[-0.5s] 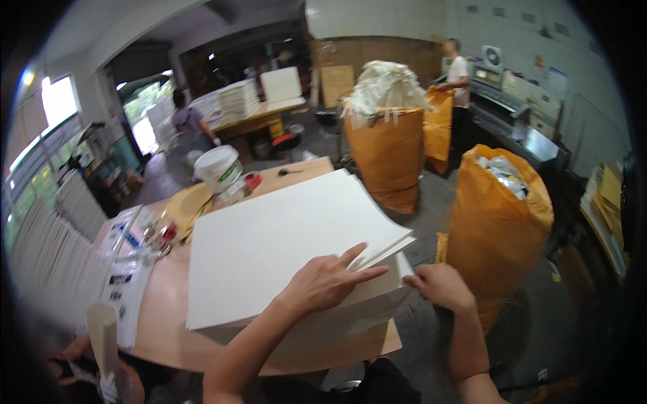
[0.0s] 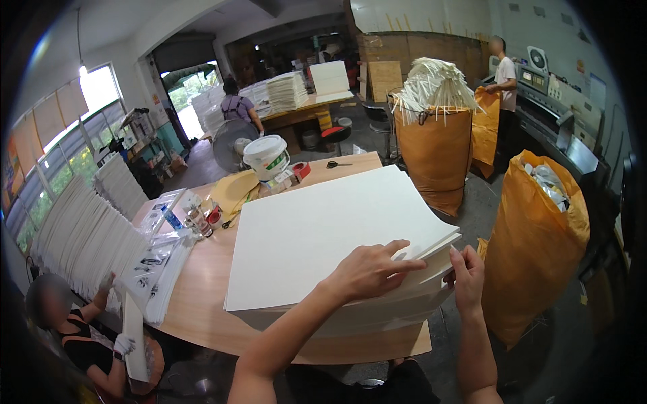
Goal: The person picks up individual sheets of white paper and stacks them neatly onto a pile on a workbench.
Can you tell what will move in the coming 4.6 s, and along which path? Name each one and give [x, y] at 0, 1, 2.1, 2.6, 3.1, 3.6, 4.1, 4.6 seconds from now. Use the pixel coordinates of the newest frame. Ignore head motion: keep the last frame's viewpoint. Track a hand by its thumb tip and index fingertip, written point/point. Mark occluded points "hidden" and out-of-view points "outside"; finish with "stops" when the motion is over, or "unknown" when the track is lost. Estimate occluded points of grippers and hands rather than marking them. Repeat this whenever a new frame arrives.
bunch of large white paper sheets: [329, 230] [317, 234] [352, 226] [356, 227] stops
left hand: [401, 274]/[426, 264] [408, 272]/[425, 263] [401, 289]/[419, 263] [397, 284]/[413, 265] [396, 288]/[414, 264] stops

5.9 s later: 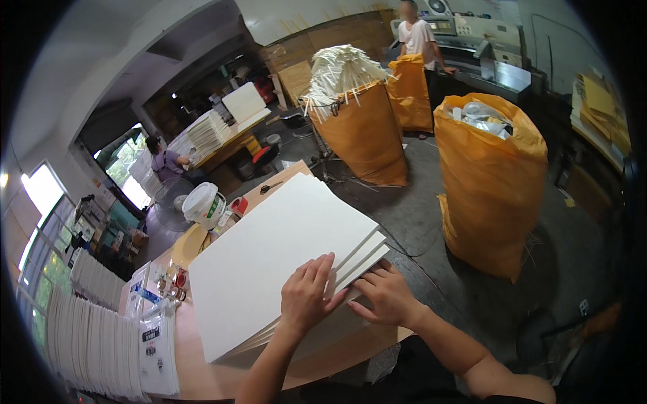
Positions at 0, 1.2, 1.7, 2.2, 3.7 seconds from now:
bunch of large white paper sheets: [280, 255] [269, 265] [256, 266] [266, 264] [274, 254]
left hand: [343, 289]/[330, 255] [354, 285]/[339, 259] [353, 284]/[338, 259] [349, 288]/[336, 264] [333, 288]/[343, 263]
right hand: [353, 304]/[355, 284] [363, 301]/[368, 283] [360, 299]/[364, 282] [390, 275]/[393, 272] [369, 237]/[376, 255]

